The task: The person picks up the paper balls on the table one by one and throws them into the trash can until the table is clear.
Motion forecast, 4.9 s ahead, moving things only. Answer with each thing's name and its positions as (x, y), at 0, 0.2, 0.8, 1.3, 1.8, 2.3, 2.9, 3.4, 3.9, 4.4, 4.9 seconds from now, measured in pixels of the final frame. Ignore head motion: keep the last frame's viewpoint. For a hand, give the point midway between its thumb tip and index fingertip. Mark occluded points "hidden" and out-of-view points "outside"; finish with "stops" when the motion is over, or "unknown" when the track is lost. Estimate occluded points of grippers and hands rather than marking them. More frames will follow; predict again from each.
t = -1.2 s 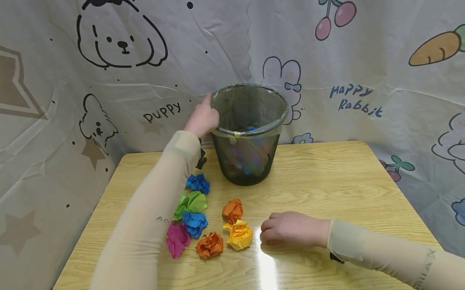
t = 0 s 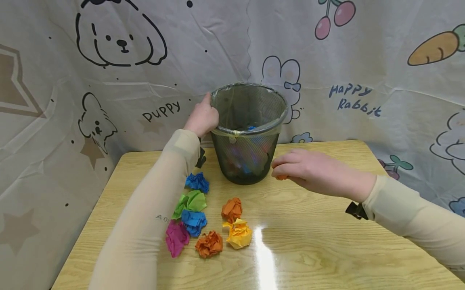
orange paper ball: (282, 176) (282, 161) (276, 119) (266, 103) (259, 95) (253, 93) (254, 113) (249, 130) stops
right hand: (273, 176) (271, 162) (264, 121) (255, 105) (248, 96) (243, 95) (240, 93) (241, 92) (242, 97) (245, 109) (246, 129)

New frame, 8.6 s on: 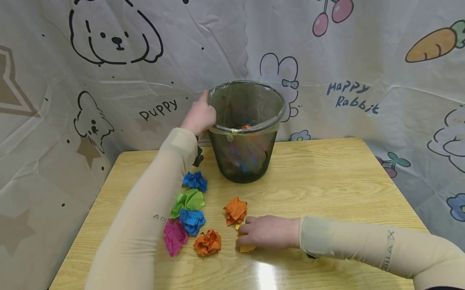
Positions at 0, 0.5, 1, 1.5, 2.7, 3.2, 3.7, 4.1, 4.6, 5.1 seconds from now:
yellow paper ball: (246, 241) (246, 241) (248, 237) (254, 209) (267, 119) (266, 88) (259, 86) (252, 92) (260, 142) (260, 142)
right hand: (238, 245) (239, 245) (241, 236) (248, 209) (262, 124) (259, 95) (252, 91) (245, 92) (243, 91) (242, 89)

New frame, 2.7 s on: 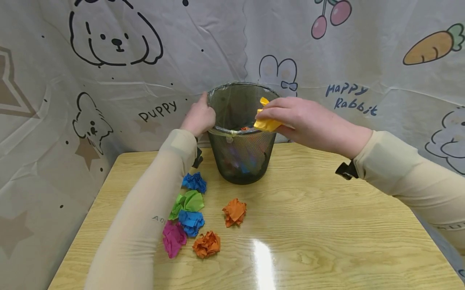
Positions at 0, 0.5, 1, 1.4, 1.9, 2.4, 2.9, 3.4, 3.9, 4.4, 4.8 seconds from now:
yellow paper ball: (267, 120) (266, 89) (259, 88) (252, 94) (260, 143) stops
right hand: (262, 125) (258, 96) (251, 92) (245, 93) (242, 92) (241, 90) unknown

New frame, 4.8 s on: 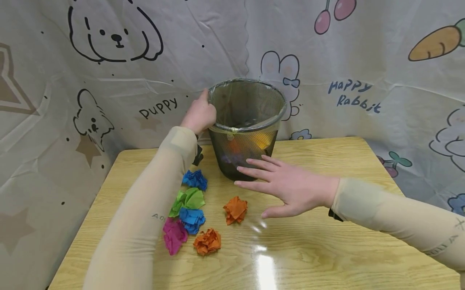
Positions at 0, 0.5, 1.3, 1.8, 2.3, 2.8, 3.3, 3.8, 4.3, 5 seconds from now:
orange paper ball: (235, 209) (235, 209) (234, 214) (233, 216) (234, 219) (235, 222) (238, 224) (253, 210) (270, 172) (282, 109)

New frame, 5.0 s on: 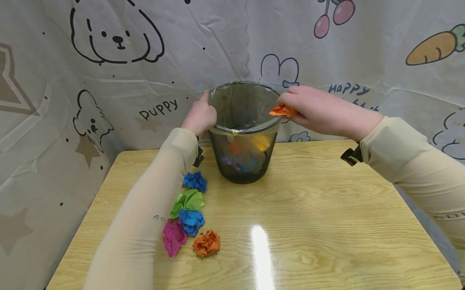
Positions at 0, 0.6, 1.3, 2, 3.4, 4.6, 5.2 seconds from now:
orange paper ball: (283, 111) (267, 92) (254, 100) (252, 127) stops
right hand: (276, 116) (263, 97) (250, 104) (244, 98) (244, 122) (230, 204) (217, 236)

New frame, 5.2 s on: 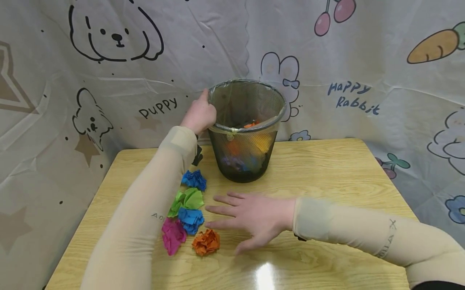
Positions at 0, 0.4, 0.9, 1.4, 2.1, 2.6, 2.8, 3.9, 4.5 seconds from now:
orange paper ball: (206, 242) (206, 242) (202, 244) (203, 248) (207, 252) (209, 249) (211, 247) (250, 175) (281, 100)
right hand: (216, 235) (208, 246) (202, 254) (199, 253) (206, 251) (211, 251) (214, 248) (245, 182) (268, 106)

